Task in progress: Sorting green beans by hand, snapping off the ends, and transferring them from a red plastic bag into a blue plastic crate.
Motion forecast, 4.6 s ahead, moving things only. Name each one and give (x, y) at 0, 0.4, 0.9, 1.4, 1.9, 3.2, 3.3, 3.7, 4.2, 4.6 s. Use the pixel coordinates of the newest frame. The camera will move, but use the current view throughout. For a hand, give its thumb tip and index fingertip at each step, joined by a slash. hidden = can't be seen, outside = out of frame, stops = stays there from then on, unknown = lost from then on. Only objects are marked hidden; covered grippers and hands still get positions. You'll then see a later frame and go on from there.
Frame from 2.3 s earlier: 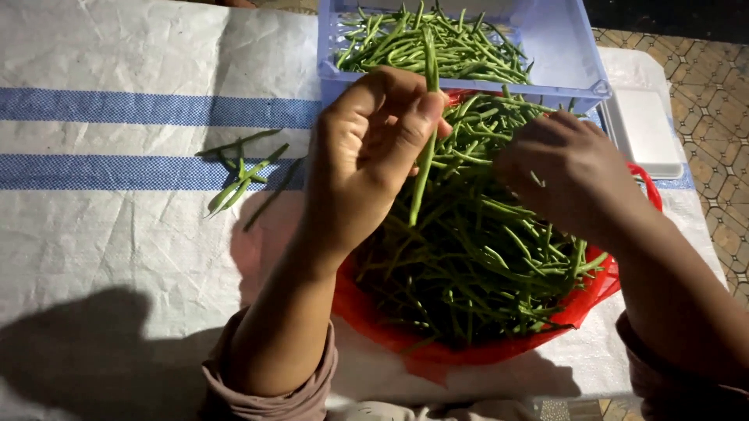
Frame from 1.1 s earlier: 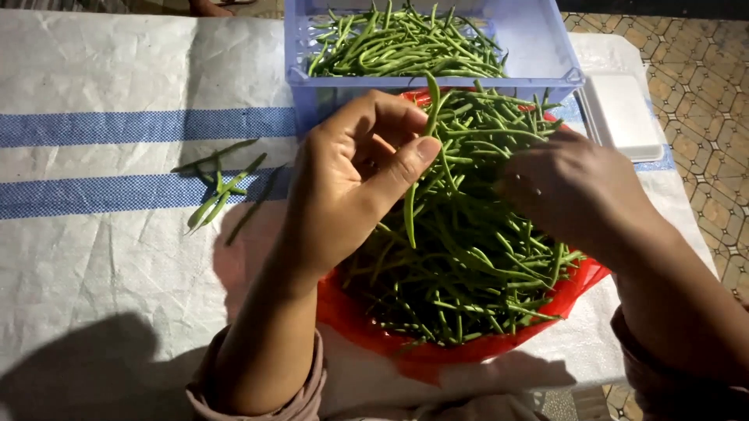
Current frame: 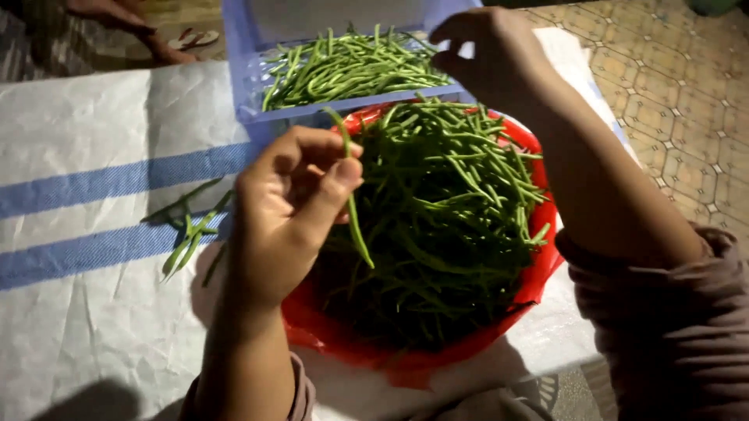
curved green bean: (350, 189) (346, 192) (406, 206) (446, 176) (398, 84) hidden hidden hidden hidden hidden
left hand: (353, 167)/(352, 158) (355, 167)/(345, 162) (416, 196)/(410, 164) (440, 195)/(440, 159) (302, 141)/(308, 124) (162, 182)/(182, 166) (172, 184)/(188, 173) (237, 213)/(220, 180) (327, 239)/(288, 179) (367, 236)/(320, 153)
right hand: (433, 58)/(431, 40) (520, 209)/(505, 209) (527, 215)/(529, 220) (459, 210)/(451, 218) (413, 78)/(405, 77) (364, 242)/(366, 248) (383, 229)/(372, 232) (370, 237)/(348, 203) (401, 249)/(379, 230) (380, 214)/(377, 202)

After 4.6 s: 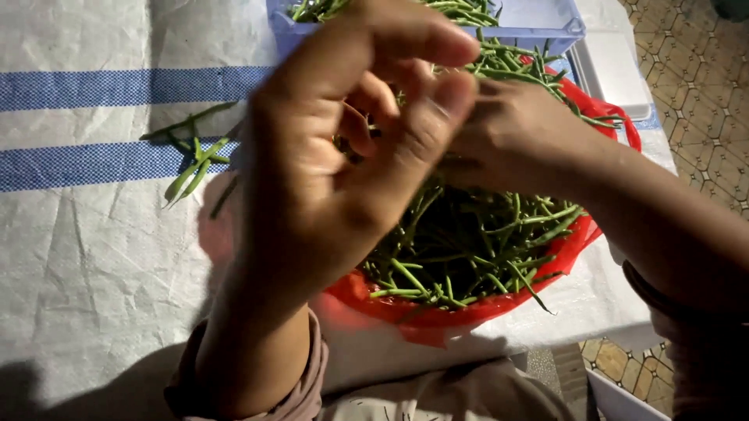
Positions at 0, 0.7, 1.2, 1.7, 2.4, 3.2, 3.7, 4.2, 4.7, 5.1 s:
handful of green beans: hidden hidden hidden hidden hidden hidden (459, 241) (456, 232) (449, 195) (577, 97)
left hand: (492, 161)/(468, 36) (466, 183)/(475, 86) (475, 254)/(448, 235) (416, 286)/(409, 276) (463, 165)/(492, 114) (452, 170)/(479, 119) (454, 173)/(483, 115) (492, 175)/(486, 93) (424, 84)/(420, 38) (477, 143)/(460, 68)
right hand: (436, 160)/(436, 145) (518, 279)/(520, 267) (648, 170)/(650, 186) (546, 132)/(551, 121) (477, 241)/(472, 239) (435, 283)/(413, 238) (446, 258)/(426, 244) (448, 250)/(418, 233) (499, 219)/(454, 201) (579, 151)/(539, 78)

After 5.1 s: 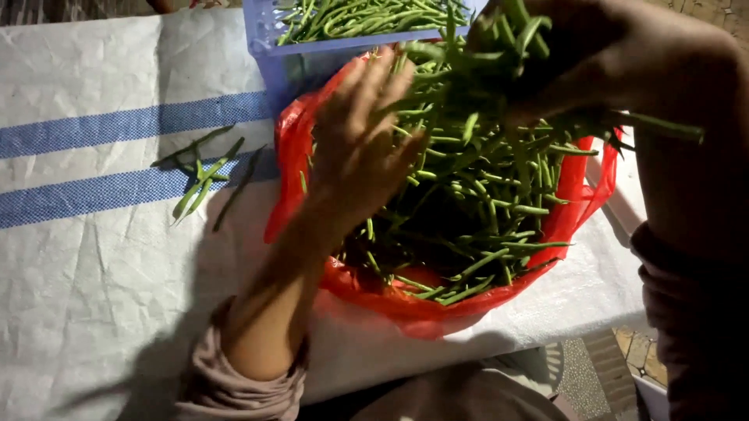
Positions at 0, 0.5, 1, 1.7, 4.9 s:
handful of green beans: (509, 76) (496, 47) (442, 123) hidden hidden
left hand: (425, 131)/(406, 66) (462, 257)/(461, 183) (396, 180)/(381, 124) (420, 160)/(454, 88) (368, 130)/(397, 94)
right hand: (519, 126)/(473, 63) (490, 107)/(464, 68) (453, 152)/(405, 107) (512, 90)/(485, 49) (617, 131)/(602, 127)

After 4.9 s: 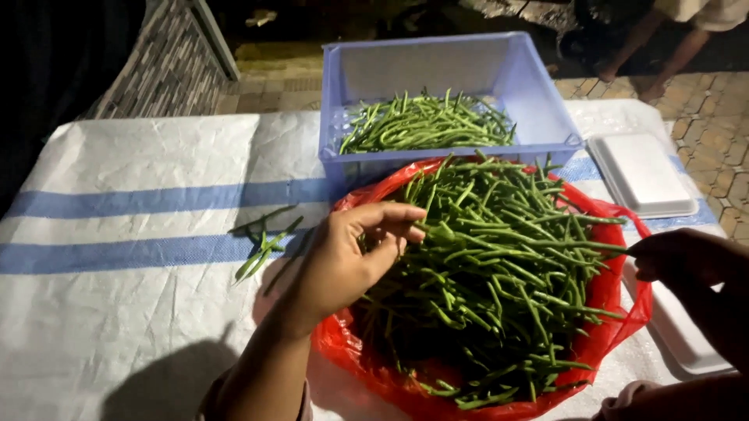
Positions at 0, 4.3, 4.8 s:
left hand: (398, 240)/(424, 214) (517, 301)/(520, 247) (474, 354)/(496, 243)

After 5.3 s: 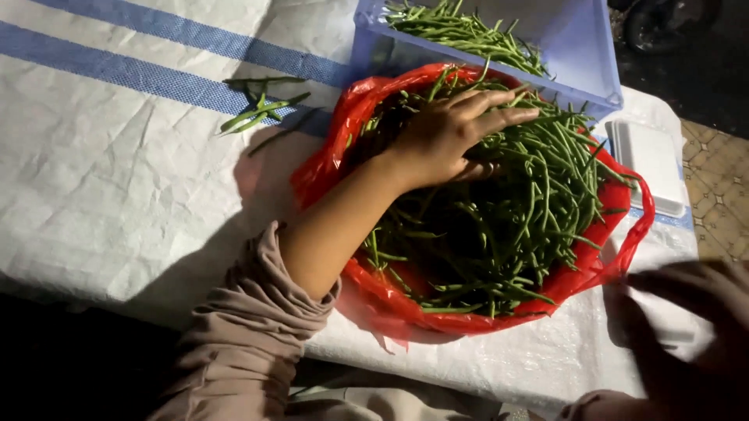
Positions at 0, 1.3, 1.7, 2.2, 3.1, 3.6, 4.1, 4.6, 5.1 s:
handful of green beans: hidden hidden hidden (425, 236) (451, 168) (515, 107) (537, 142) hidden hidden
left hand: (487, 165)/(532, 111) (490, 161)/(524, 106) (491, 166)/(525, 109) (492, 166)/(528, 110) (471, 66)/(506, 44) (483, 83)/(492, 61) (472, 116)/(481, 102) (532, 128)/(527, 117) (484, 114)/(490, 95)
right hand: (580, 273)/(595, 258) (409, 262)/(414, 251) (407, 261)/(411, 244) (403, 266)/(408, 238) (459, 192)/(453, 162) (522, 104)/(518, 74) (570, 154)/(616, 78) (618, 154)/(617, 113) (662, 164)/(657, 132)

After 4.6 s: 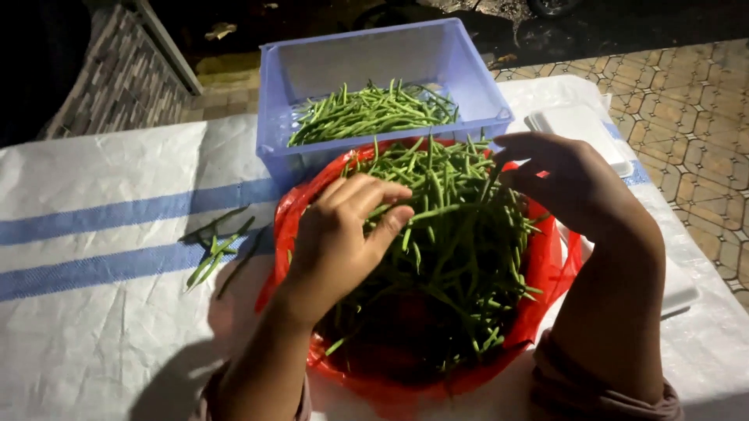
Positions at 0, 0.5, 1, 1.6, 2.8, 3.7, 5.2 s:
green bean: hidden hidden hidden (420, 187) (415, 198) (354, 177) hidden
left hand: (409, 211)/(405, 200) (378, 203)/(377, 185) (381, 211)/(376, 211) (388, 214)/(388, 205) (413, 223)/(413, 219) (384, 204)/(377, 205) (510, 226)/(472, 200)
right hand: (511, 181)/(495, 146) (556, 171)/(539, 145) (559, 174)/(541, 153) (495, 221)/(488, 214) (484, 201)/(468, 197) (518, 167)/(513, 153) unknown

